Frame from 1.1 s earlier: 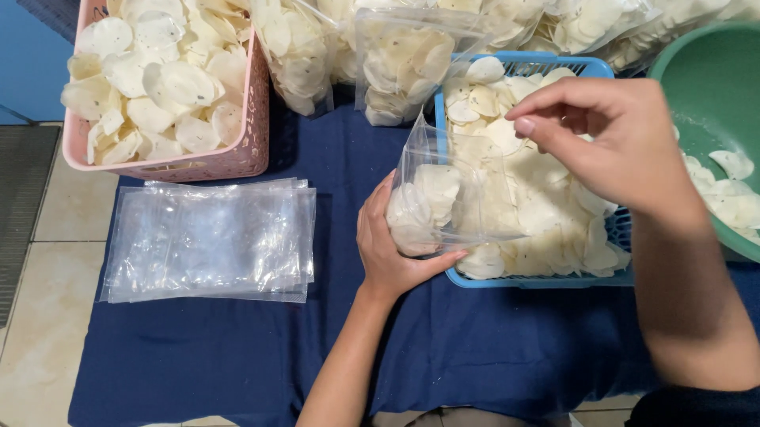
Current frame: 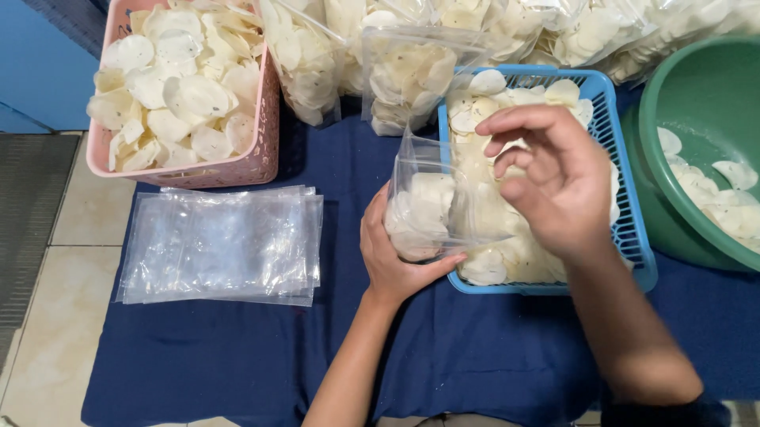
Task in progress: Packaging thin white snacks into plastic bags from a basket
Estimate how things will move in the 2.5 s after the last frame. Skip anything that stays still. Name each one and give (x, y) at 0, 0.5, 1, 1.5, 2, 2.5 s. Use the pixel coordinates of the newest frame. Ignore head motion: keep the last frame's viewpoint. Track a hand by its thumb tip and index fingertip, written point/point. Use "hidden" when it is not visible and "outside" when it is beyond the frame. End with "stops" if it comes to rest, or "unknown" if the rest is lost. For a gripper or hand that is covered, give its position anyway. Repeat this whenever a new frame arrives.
clear plastic bag partly filled with white chips: (427, 208) (405, 212) (421, 203) (425, 208) stops
small bunch of round white chips: hidden hidden hidden hidden (544, 186) (509, 137)
left hand: (467, 250)/(390, 192) (457, 244)/(358, 194) (462, 254)/(374, 184) (467, 256)/(392, 188) stops
right hand: (495, 186)/(498, 119) (528, 214)/(541, 189) (495, 228)/(491, 213) (509, 215)/(506, 201) (540, 195)/(536, 169) (536, 117)/(544, 64)

